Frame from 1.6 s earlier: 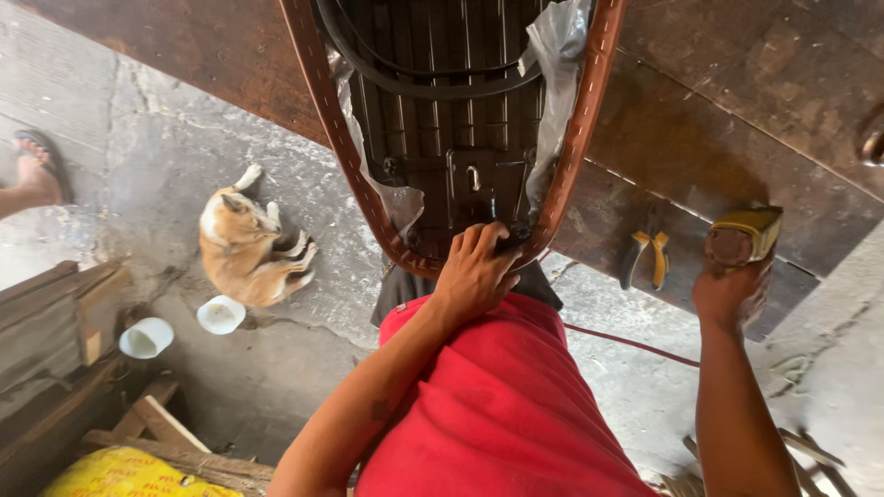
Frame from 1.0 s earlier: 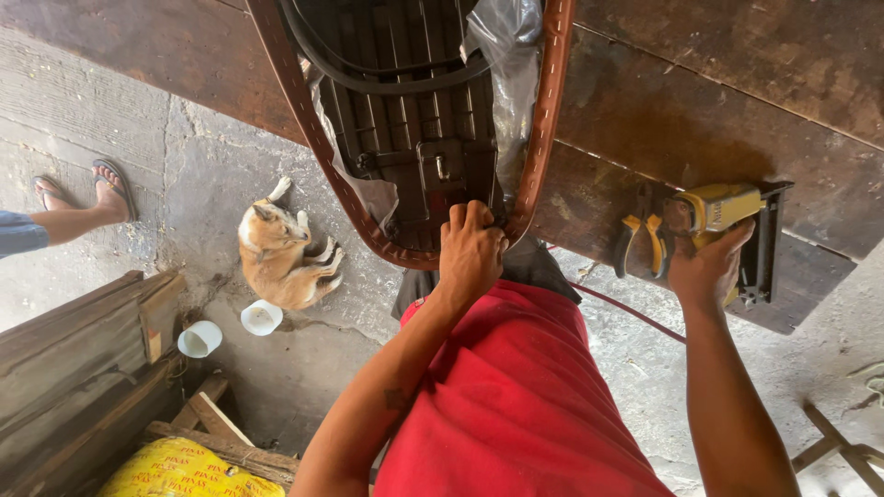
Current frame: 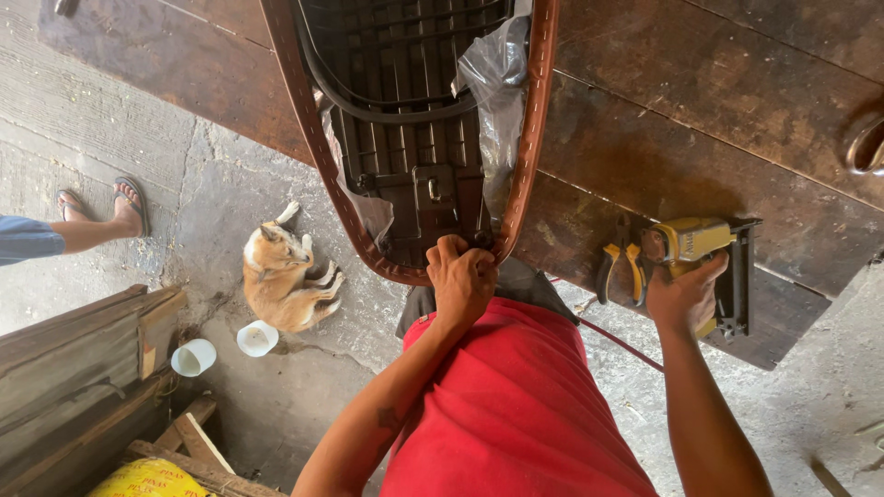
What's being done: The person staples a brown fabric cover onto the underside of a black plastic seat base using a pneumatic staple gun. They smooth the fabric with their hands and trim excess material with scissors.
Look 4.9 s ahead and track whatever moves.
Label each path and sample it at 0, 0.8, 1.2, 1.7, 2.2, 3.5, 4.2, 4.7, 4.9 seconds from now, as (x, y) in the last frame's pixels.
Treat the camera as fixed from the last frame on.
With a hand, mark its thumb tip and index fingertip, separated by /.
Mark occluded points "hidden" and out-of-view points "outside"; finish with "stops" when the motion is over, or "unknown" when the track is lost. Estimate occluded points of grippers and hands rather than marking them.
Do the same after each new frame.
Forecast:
black plastic seat base with brown cover: (412, 99) (411, 112) (412, 118) (409, 118) (410, 120) (415, 123) (439, 124) (458, 126) (457, 123)
yellow pneumatic staple gun: (702, 258) (698, 260) (699, 262) (696, 262) (696, 262) (713, 260) (566, 336) (542, 304) (547, 298)
left hand: (491, 270)/(491, 258) (486, 274)/(488, 261) (480, 270)/(479, 257) (485, 265)/(480, 267) (484, 265)/(476, 266) (479, 266)/(482, 243) (510, 263)/(516, 218) (506, 257)/(518, 219) (504, 252)/(518, 215)
right hand: (656, 262)/(736, 242) (655, 258)/(731, 242) (655, 259)/(730, 245) (653, 254)/(729, 244) (659, 263)/(727, 244) (678, 264)/(733, 239) (541, 353)/(575, 339) (523, 325)/(534, 310) (534, 320)/(552, 310)

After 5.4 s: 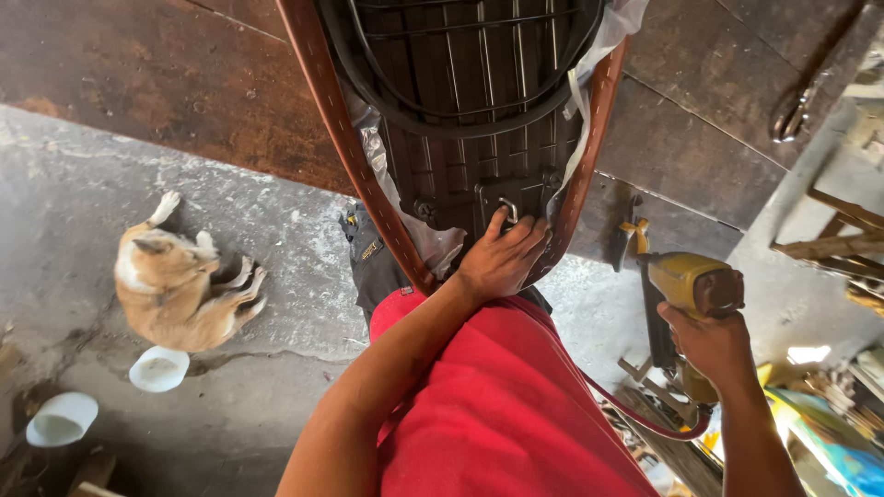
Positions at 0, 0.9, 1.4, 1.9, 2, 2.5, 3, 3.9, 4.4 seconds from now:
black plastic seat base with brown cover: (459, 99) (497, 126) (463, 118) (469, 112) (466, 111) (476, 101) (477, 103) (479, 82) (485, 98)
yellow pneumatic staple gun: (688, 304) (664, 308) (608, 304) (594, 284) (592, 284) (621, 286) (595, 283) (697, 223) (689, 211)
left hand: (529, 258)/(549, 229) (539, 271)/(540, 248) (528, 249)/(540, 216) (532, 246)/(545, 223) (533, 247)/(547, 225) (537, 250)/(550, 230) (539, 250)/(551, 227) (451, 266)/(447, 263) (508, 203)/(523, 151)
right hand: (662, 309)/(670, 317) (627, 318)/(641, 303) (595, 326)/(610, 301) (588, 311)/(597, 293) (592, 312)/(608, 298) (611, 315)/(617, 284) (594, 314)/(597, 303) (663, 228)/(674, 221) (642, 217)/(702, 189)

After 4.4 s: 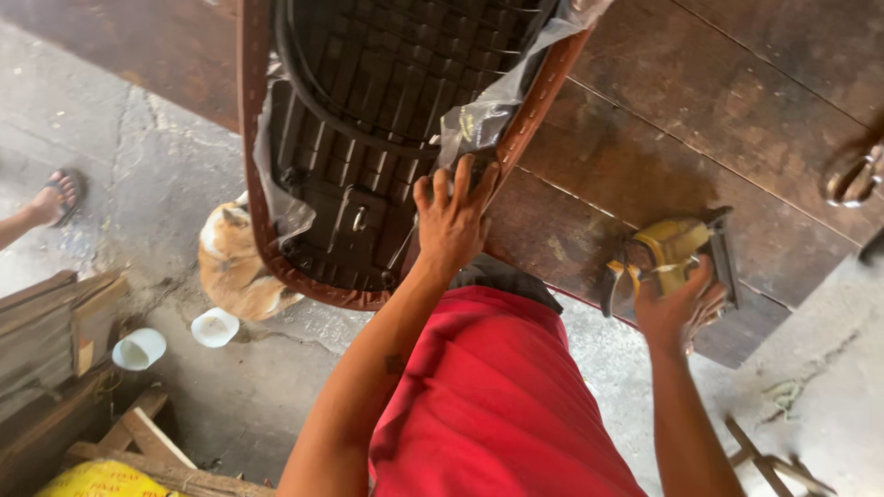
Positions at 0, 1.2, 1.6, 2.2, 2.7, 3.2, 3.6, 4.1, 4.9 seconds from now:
black plastic seat base with brown cover: (401, 94) outside outside outside (391, 69) (411, 87) (417, 94) stops
yellow pneumatic staple gun: (680, 258) (659, 246) stops
thin metal staple-prying tool: hidden outside outside (207, 92) (540, 221) (548, 225) (559, 221) (551, 228) (536, 224)
left hand: (484, 218)/(493, 166) outside unknown
right hand: (642, 263)/(715, 242) (588, 276)/(607, 267) (577, 424)/(592, 425) (548, 330)/(566, 311) (538, 236)/(540, 213) (515, 216)/(520, 201) (521, 210)/(529, 208) (529, 229)/(532, 226) (518, 204)/(526, 214)

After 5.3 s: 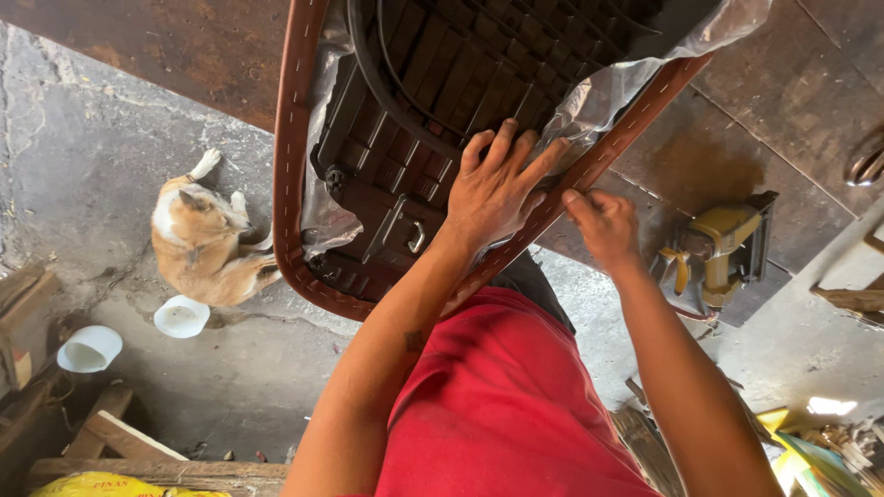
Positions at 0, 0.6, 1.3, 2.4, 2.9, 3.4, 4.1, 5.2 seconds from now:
black plastic seat base with brown cover: (483, 83) (460, 75) (485, 70) (573, 42) (573, 48) (512, 38) (428, 72) (431, 78)
yellow pneumatic staple gun: (727, 243) (727, 243) (726, 237) (625, 194) (638, 191) (803, 240) (766, 218) (780, 217)
thin metal staple-prying tool: (601, 225) (652, 204) (642, 198) stops
left hand: (538, 194)/(562, 138) (547, 183)/(550, 119) (553, 179)/(552, 117) (557, 145)/(564, 113) (560, 147)/(567, 112) (529, 192)/(529, 149) (574, 167)/(628, 114) (585, 152)/(615, 111)
right hand: (560, 184)/(564, 214) (609, 223)/(651, 163) (679, 254)/(741, 208) (633, 225)/(648, 225) (649, 232)/(666, 232) (762, 239)/(784, 256) (708, 225)/(787, 193) (683, 227)/(699, 203)

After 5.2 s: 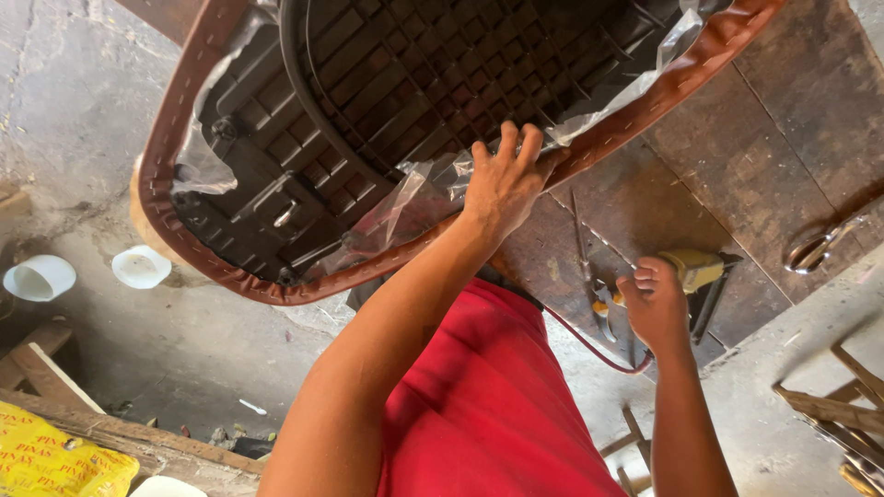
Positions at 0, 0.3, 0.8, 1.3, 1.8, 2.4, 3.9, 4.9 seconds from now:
black plastic seat base with brown cover: (421, 90) (420, 91) (427, 94) (427, 96) (433, 103) (432, 102) (427, 109) (421, 106)
thin metal staple-prying tool: (579, 237) (579, 237) (579, 237) (639, 193) (670, 183) (624, 192) (639, 200) (608, 185)
right hand: (619, 276)/(638, 257) (619, 276)/(636, 257) (575, 231)/(606, 202) (629, 187)/(634, 171) (612, 176)/(620, 169) (599, 176)/(607, 170) (594, 177)/(609, 176) (589, 178)/(598, 185)

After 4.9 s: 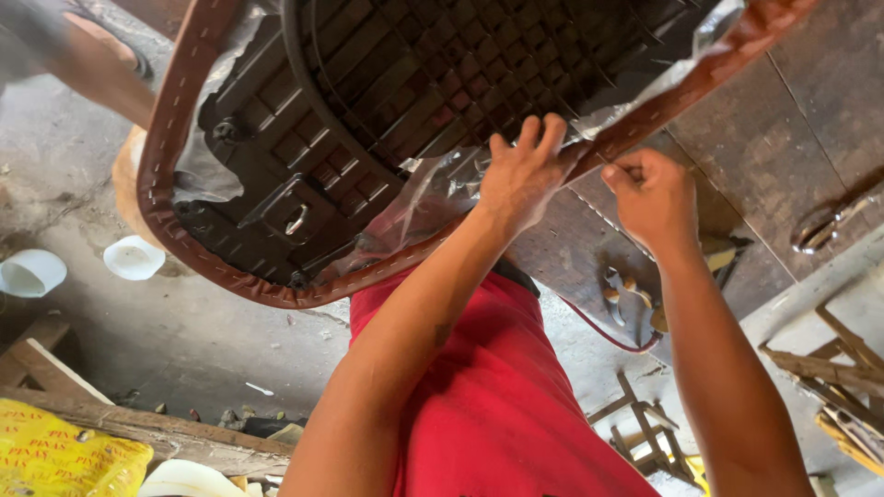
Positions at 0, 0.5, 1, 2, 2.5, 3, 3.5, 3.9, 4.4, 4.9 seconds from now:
black plastic seat base with brown cover: (428, 90) (425, 88) (428, 81) (429, 84) (445, 93) (461, 95) (462, 103) (458, 93) stops
yellow pneumatic staple gun: (716, 262) (716, 262) (716, 262) (697, 264) (765, 263) (679, 160) (653, 137) (851, 80) (818, 59) (806, 69)
thin metal staple-prying tool: (633, 179) (630, 180) (681, 182) (652, 200) stops
left hand: (540, 184)/(585, 144) (536, 184)/(581, 140) (528, 192)/(583, 137) (534, 185)/(585, 136) (558, 180)/(601, 130) (584, 156)/(592, 140) (580, 161)/(584, 149) (588, 161)/(613, 132) (582, 172)/(618, 135) (580, 171)/(605, 146)
right hand: (605, 166)/(613, 172) (598, 146)/(599, 177) (632, 181)/(667, 162) (644, 271)/(733, 243) (734, 259)/(747, 254) (682, 182)/(704, 193) (662, 171)/(688, 187) (822, 144)/(846, 125) (809, 101)/(865, 84) (800, 114)/(838, 83)

